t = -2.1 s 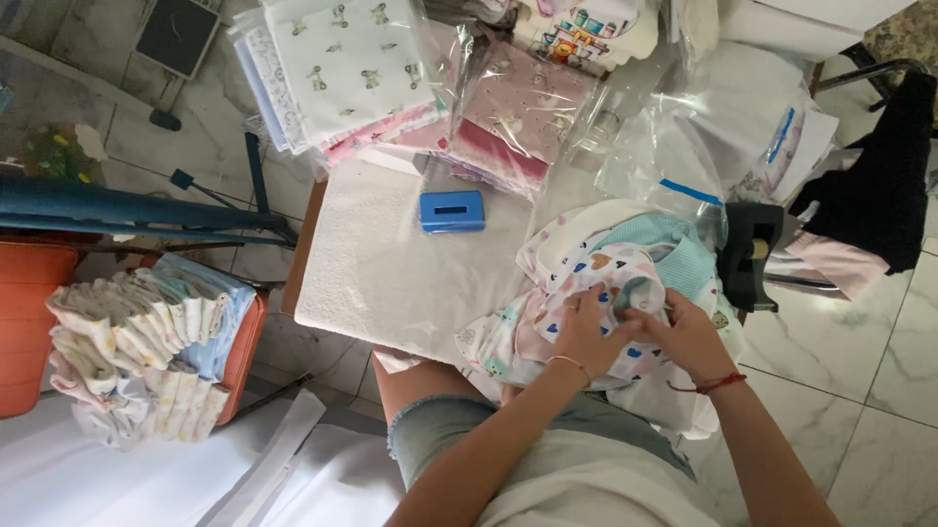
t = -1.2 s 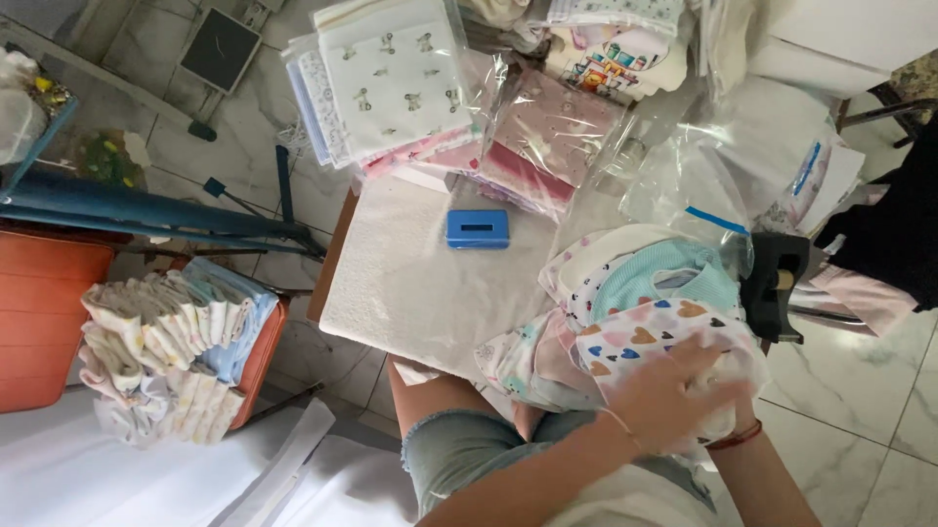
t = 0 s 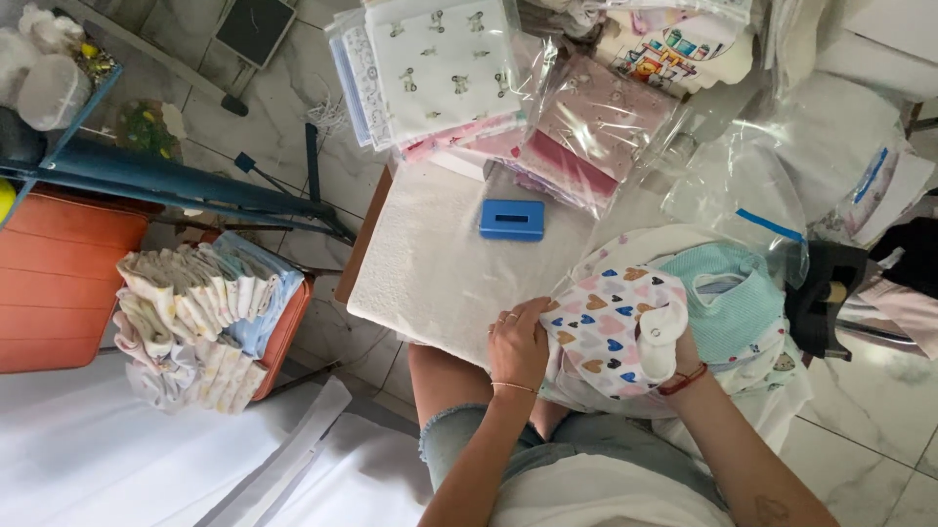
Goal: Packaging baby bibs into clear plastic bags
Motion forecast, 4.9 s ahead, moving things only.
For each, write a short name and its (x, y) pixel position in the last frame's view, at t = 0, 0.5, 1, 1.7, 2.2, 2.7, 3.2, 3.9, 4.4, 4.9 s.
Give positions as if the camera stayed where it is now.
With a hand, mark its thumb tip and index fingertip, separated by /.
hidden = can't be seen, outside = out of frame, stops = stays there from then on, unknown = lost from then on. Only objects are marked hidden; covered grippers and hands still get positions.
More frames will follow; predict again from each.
heart-print baby bib: (613, 329) (613, 322) (607, 310) (596, 311) (570, 318) (563, 320) (566, 317) (533, 305) (553, 282) (465, 285)
clear plastic bag: (525, 290) (529, 286) (523, 290) (522, 292) (518, 297) (511, 304) (517, 309) (527, 303) (564, 287) (478, 292)
left hand: (535, 320)/(548, 303) (548, 320)/(553, 299) (576, 325)/(586, 295) (577, 343)/(572, 292) (570, 385)/(590, 306) (557, 377)/(563, 288) (572, 372)/(590, 297) (627, 366)/(643, 327) (604, 429)/(616, 386) (411, 310)/(417, 303)
right hand: (640, 306)/(621, 293) (637, 320)/(618, 304) (636, 331)/(616, 313) (642, 351)/(621, 330) (643, 361)/(622, 338) (644, 373)/(625, 347) (651, 382)/(632, 356) (618, 349)/(602, 322) (610, 330)/(596, 305) (476, 322)/(451, 302)

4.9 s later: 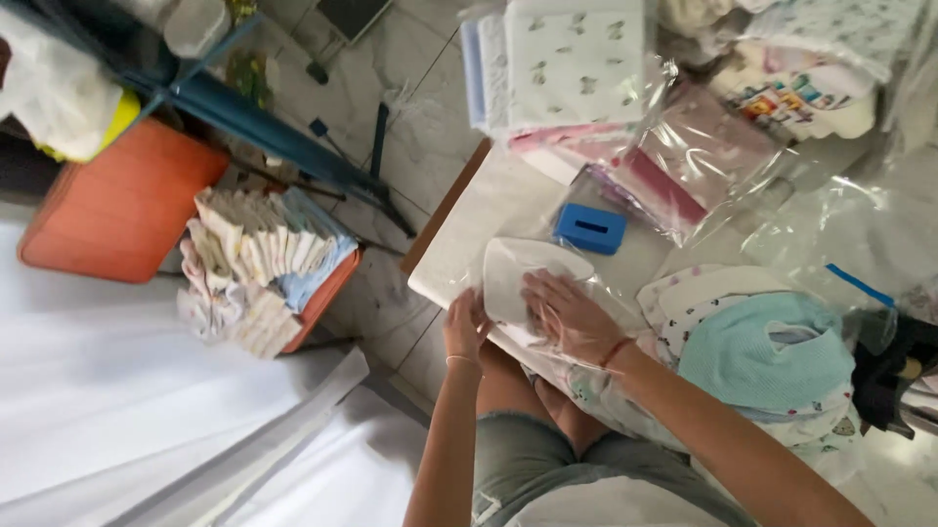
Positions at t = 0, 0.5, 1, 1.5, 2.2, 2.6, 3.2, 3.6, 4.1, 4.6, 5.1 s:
heart-print baby bib: (533, 283) (532, 282) (521, 279) stops
left hand: (470, 296)/(474, 292) (478, 288)/(467, 289) (460, 295)/(461, 274) (466, 310)/(483, 296) (531, 354)/(498, 345) (522, 364)/(495, 343) (482, 314)/(488, 304) (581, 412)/(580, 390) (588, 439)/(578, 390) (462, 336)/(471, 310) (490, 318)/(490, 313)
right hand: (536, 320)/(516, 295) (554, 323)/(530, 301) (579, 354)/(546, 335) (558, 337)/(534, 311) (521, 323)/(509, 313) (507, 320)/(507, 307) (518, 324)/(516, 312) (509, 325)/(508, 315) (526, 331)/(504, 319) (513, 326)/(504, 311) (515, 333)/(502, 311)

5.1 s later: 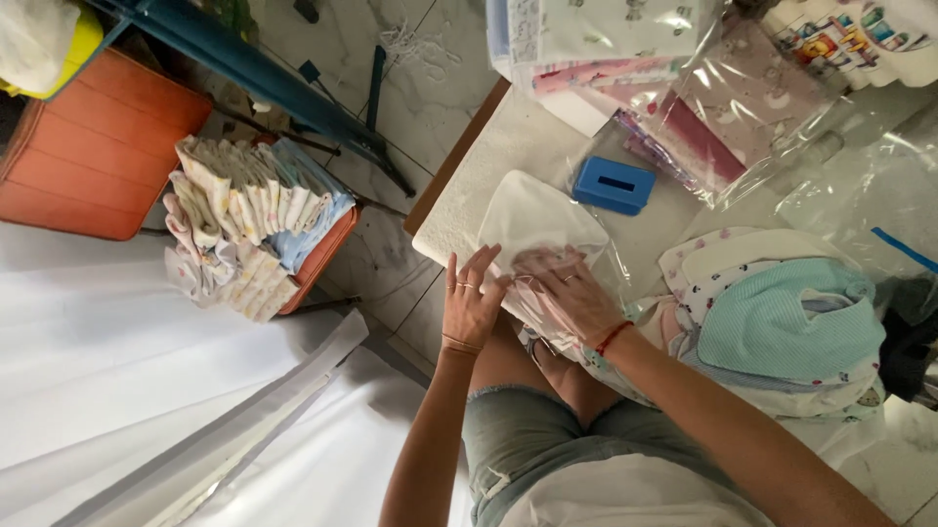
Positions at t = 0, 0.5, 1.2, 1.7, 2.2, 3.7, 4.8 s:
heart-print baby bib: (539, 234) (538, 228) (541, 230) (547, 230) (550, 234) (515, 230) (523, 223)
clear plastic bag: (548, 249) (546, 244) (547, 245) (550, 242) (553, 245) (526, 240) (534, 235)
left hand: (508, 280)/(509, 275) (485, 271)/(495, 267) (483, 268)/(495, 269) (483, 269)/(496, 269) (485, 271)/(496, 269) (560, 238)/(551, 192) (520, 243)/(493, 195)
right hand: (534, 296)/(521, 273) (560, 286)/(545, 254) (562, 281)/(566, 265) (551, 272)/(559, 242) (552, 272)/(554, 232) (526, 290)/(522, 268) (569, 272)/(559, 238)

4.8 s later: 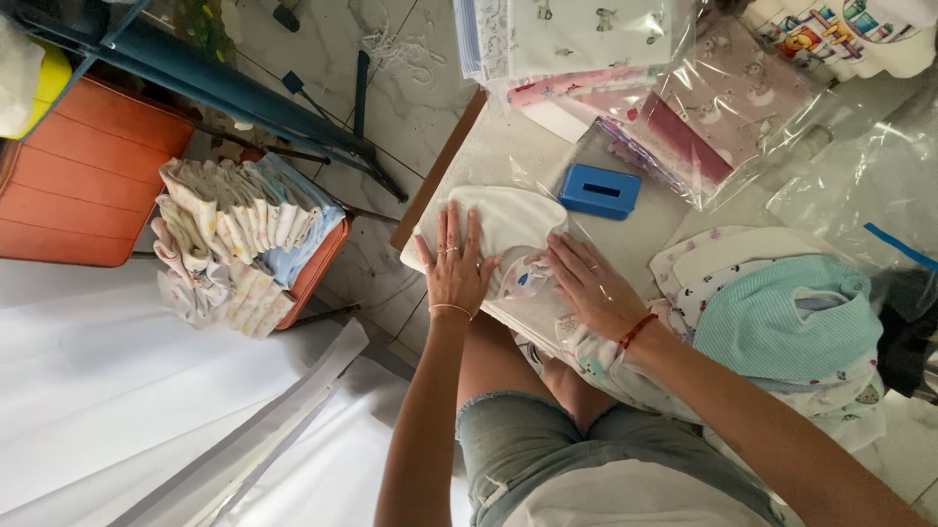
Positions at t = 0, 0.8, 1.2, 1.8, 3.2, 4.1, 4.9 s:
left hand: (504, 257)/(474, 210) (509, 261)/(487, 209) (507, 256)/(487, 212) (478, 323)/(476, 306) (493, 300)/(491, 295) (502, 313)/(494, 286) (497, 270)/(487, 235)
right hand: (555, 284)/(542, 251) (543, 297)/(526, 271) (540, 315)/(524, 283) (536, 308)/(520, 285) (535, 310)/(502, 276) (523, 302)/(512, 287) (515, 325)/(499, 296)

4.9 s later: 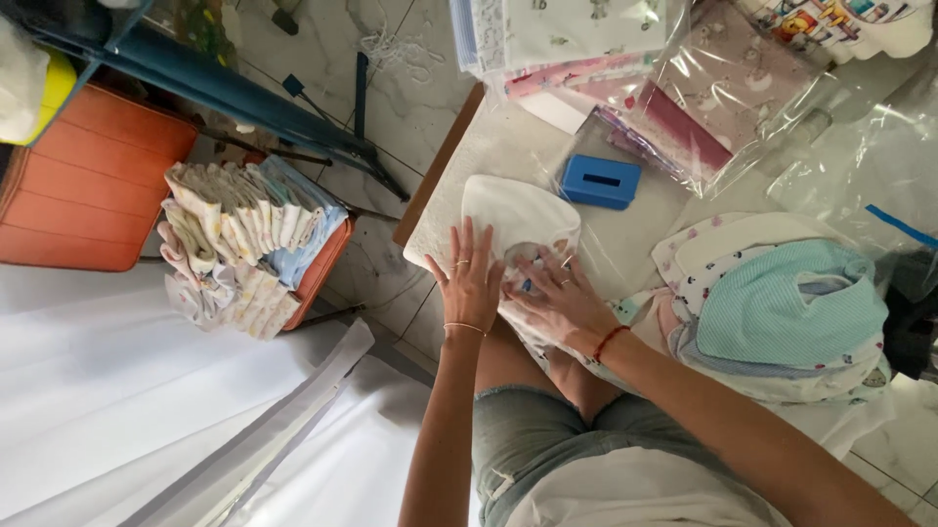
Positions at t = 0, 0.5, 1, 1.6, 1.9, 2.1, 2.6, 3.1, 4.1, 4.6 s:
heart-print baby bib: (519, 234) (515, 235) (507, 233) (509, 221) (509, 221) (509, 221) (509, 221) (509, 221) (508, 221) (496, 219)
clear plastic bag: (526, 246) (530, 245) (520, 246) (520, 241) (517, 227) (515, 226) (511, 213) (498, 213) (507, 210) (506, 214)
left hand: (501, 264)/(490, 229) (516, 265)/(494, 225) (500, 253)/(482, 217) (499, 247)/(480, 208) (487, 233)/(480, 195) (491, 240)/(485, 197) (479, 225)/(487, 174) (469, 285)/(491, 269) (446, 249)/(443, 245) (452, 250)/(444, 246)
right hand: (520, 318)/(503, 289) (533, 309)/(530, 264) (537, 283)/(543, 240) (541, 298)/(535, 261) (519, 295)/(502, 268) (505, 277)/(492, 243) (496, 346)/(482, 321) (550, 319)/(522, 271) (560, 255)/(565, 252) (744, 337)/(751, 321)

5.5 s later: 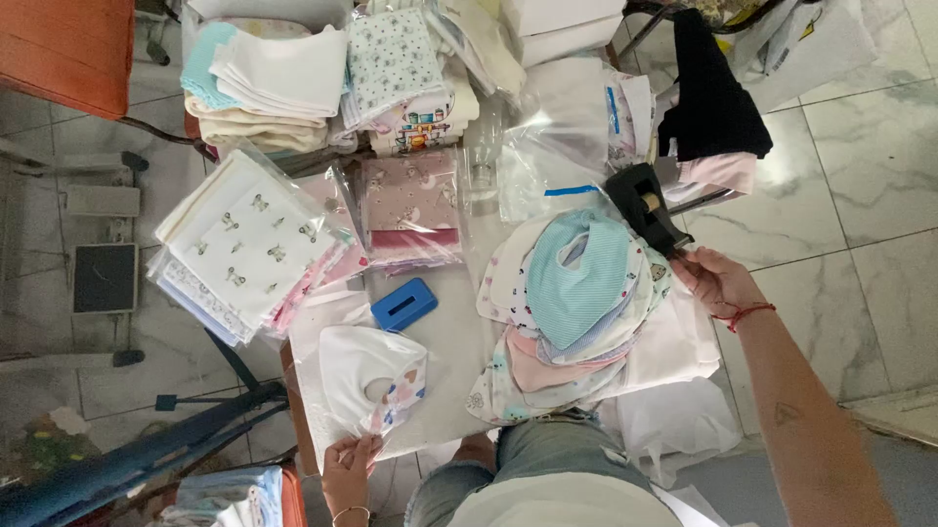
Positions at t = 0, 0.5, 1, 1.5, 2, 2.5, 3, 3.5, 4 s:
heart-print baby bib: (372, 378) (378, 375) (386, 359) (382, 352) (387, 361) (372, 429) (423, 377) (433, 372) (428, 379)
clear plastic bag: (372, 379) (373, 380) (365, 376) (353, 374) (354, 381) (320, 462) (390, 397) (405, 388) (396, 398)
left hand: (364, 436)/(359, 444) (366, 437)/(359, 442) (358, 439)/(353, 444) (360, 439)/(352, 442) (359, 437)/(354, 443) (256, 475)/(235, 463) (321, 467)/(311, 465) (404, 453)/(400, 456) (374, 465)/(374, 474)
right hand: (697, 251)/(694, 259) (684, 255)/(691, 265) (528, 320)/(519, 315) (388, 407)/(367, 405) (385, 380)/(372, 369) (352, 440)/(337, 444) (403, 356)/(414, 344) (404, 361)/(433, 354) (405, 370)/(426, 353)

